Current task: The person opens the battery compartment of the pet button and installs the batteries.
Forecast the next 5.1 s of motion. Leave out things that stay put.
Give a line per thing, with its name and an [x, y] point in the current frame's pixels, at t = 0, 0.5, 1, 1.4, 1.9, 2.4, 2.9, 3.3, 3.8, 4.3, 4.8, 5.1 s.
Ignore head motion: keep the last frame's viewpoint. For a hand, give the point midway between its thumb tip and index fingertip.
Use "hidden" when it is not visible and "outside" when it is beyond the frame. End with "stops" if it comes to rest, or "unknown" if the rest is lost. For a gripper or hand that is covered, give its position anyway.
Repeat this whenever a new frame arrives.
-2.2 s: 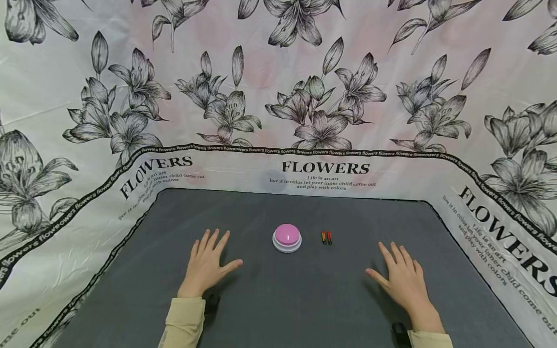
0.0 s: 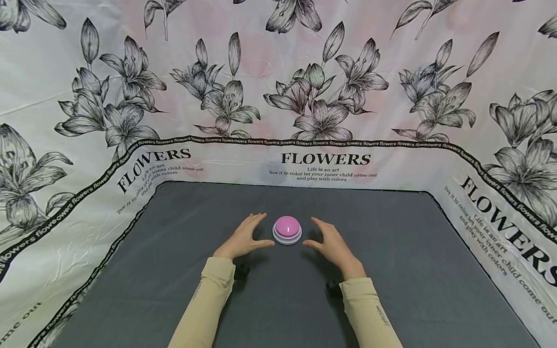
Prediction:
left hand: [275, 228] [282, 228] [283, 229] [284, 229] [284, 228] [283, 224] [282, 222] [281, 224] [283, 217] [286, 233] stops
right hand: [312, 230] [303, 230] [300, 231] [299, 230] [300, 228] [299, 224] [299, 220] [298, 222] [298, 231] [298, 233] stops

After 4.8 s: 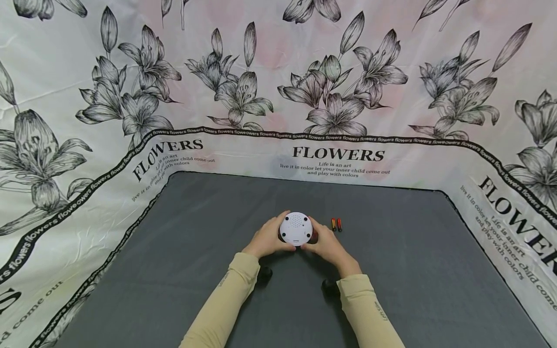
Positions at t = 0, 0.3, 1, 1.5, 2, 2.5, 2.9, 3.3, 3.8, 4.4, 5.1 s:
white battery cover: [297, 236] [298, 238] [296, 242] [293, 242] [292, 242] [292, 243] [292, 241] [294, 243] [295, 244] [315, 238] [374, 241]
right hand: [308, 230] [310, 231] [309, 236] [303, 245] [301, 246] [301, 246] [302, 244] [301, 244] [301, 246] [318, 239] [377, 241]

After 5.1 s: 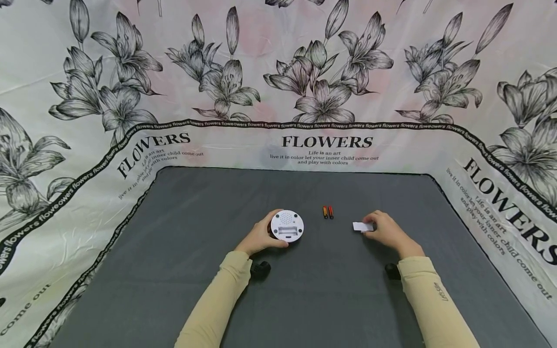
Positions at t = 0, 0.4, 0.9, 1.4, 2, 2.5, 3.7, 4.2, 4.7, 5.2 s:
red and black battery: [331, 212] [331, 212] [331, 212] [331, 212] [329, 212] [330, 211] [292, 222] [286, 228] stops
right hand: [367, 228] [368, 231] [349, 216] [336, 212] [335, 214] [337, 213] [303, 222] [298, 227] [295, 227] [301, 220]

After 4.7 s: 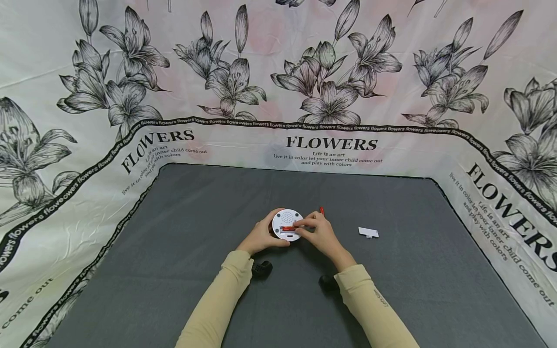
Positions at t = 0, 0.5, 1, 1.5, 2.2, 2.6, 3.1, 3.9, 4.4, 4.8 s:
red and black battery: [321, 210] [321, 210] [321, 210] [321, 210] [321, 210] [321, 210] [325, 211] [321, 213] [316, 210] [310, 212]
right hand: [299, 227] [305, 221] [302, 224] [302, 226] [319, 215] [326, 214] [325, 215] [323, 215] [317, 210] [310, 212]

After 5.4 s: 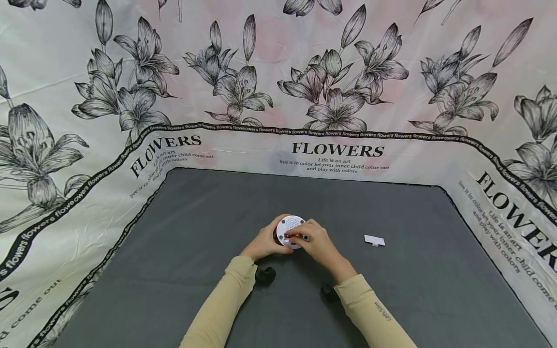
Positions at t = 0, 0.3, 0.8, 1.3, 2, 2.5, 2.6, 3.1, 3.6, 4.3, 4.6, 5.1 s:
white battery cover: [374, 241] [374, 241] [374, 241] [374, 241] [374, 241] [374, 241] [374, 241] [374, 241] [374, 241] [376, 240] [375, 241] [360, 238]
right hand: [294, 236] [289, 239] [292, 236] [297, 225] [298, 229] [298, 228] [299, 229] [335, 227] [373, 236] [378, 240] [377, 243] [361, 241]

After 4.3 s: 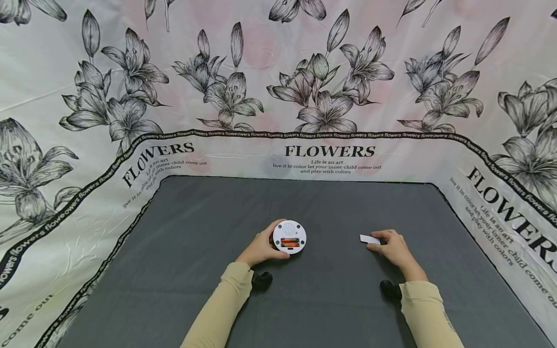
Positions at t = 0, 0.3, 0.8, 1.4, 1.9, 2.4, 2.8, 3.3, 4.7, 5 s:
white battery cover: [370, 240] [369, 240] [354, 238] [309, 239] [292, 242] stops
right hand: [373, 239] [372, 242] [355, 241] [312, 241] [296, 245] [295, 246] [295, 245] [295, 246] [301, 236] [301, 236]

